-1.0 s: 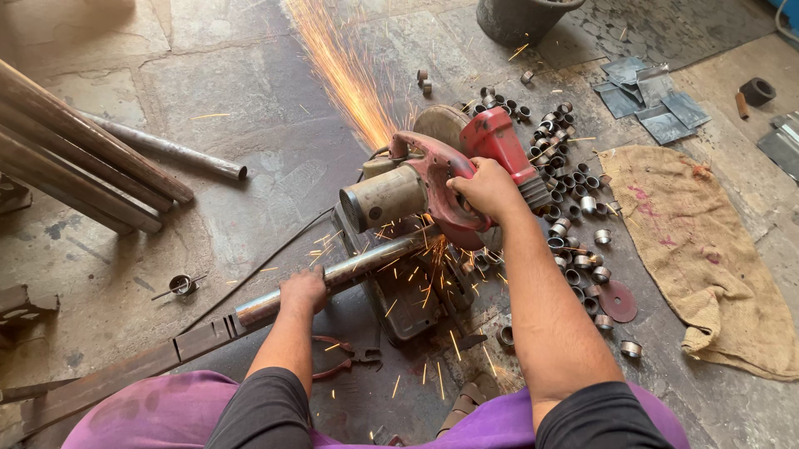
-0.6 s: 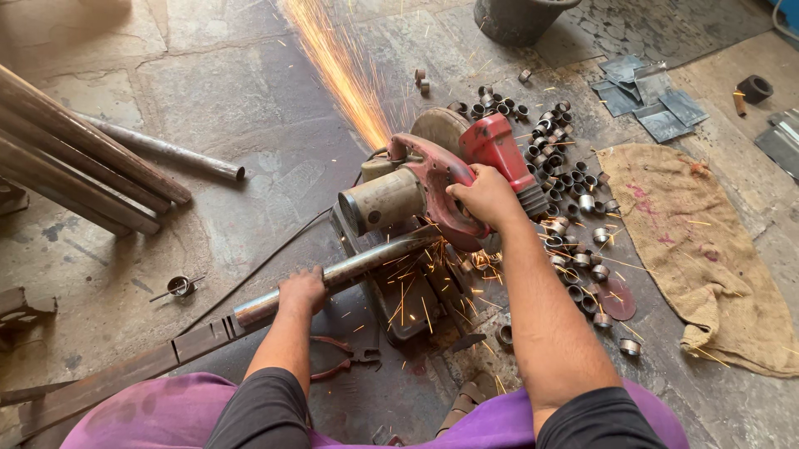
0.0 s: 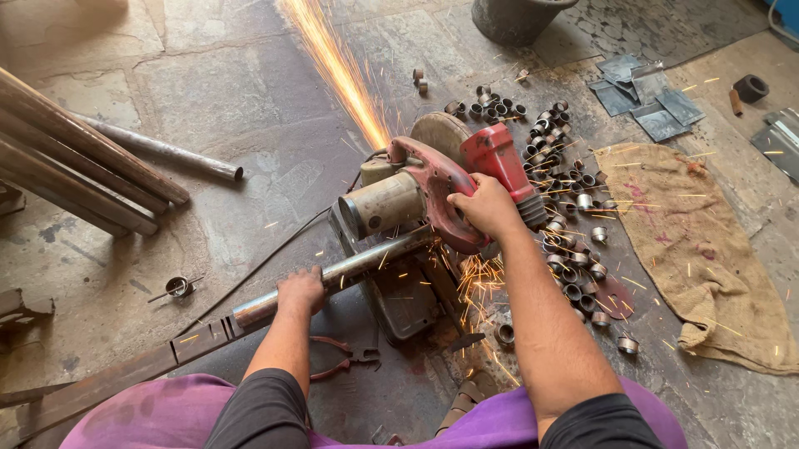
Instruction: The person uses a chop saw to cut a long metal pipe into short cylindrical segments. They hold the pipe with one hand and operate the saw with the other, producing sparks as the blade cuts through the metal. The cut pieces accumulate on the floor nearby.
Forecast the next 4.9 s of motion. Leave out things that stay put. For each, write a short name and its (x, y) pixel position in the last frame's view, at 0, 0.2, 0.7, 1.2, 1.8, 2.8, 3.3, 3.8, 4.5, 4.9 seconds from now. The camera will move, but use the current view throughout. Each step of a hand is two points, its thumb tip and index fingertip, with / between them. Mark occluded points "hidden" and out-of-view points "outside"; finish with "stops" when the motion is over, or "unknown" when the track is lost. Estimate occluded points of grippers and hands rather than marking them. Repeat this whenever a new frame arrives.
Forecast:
shiny steel pipe: (338, 273) (337, 273) (337, 273) (337, 273) (337, 273) (336, 274) (343, 268) (315, 257) (343, 246) (345, 268)
red chop saw: (439, 192) (440, 193) (443, 197) (442, 200) (442, 202) (439, 194) (430, 157) (428, 145) stops
right hand: (451, 199)/(459, 190) (451, 202)/(460, 192) (455, 208)/(463, 196) (455, 214)/(465, 201) (455, 218)/(466, 205) (451, 205)/(457, 196) (438, 135)/(445, 132) (432, 117)/(445, 117) (432, 122)/(446, 115) (433, 118)/(443, 121)

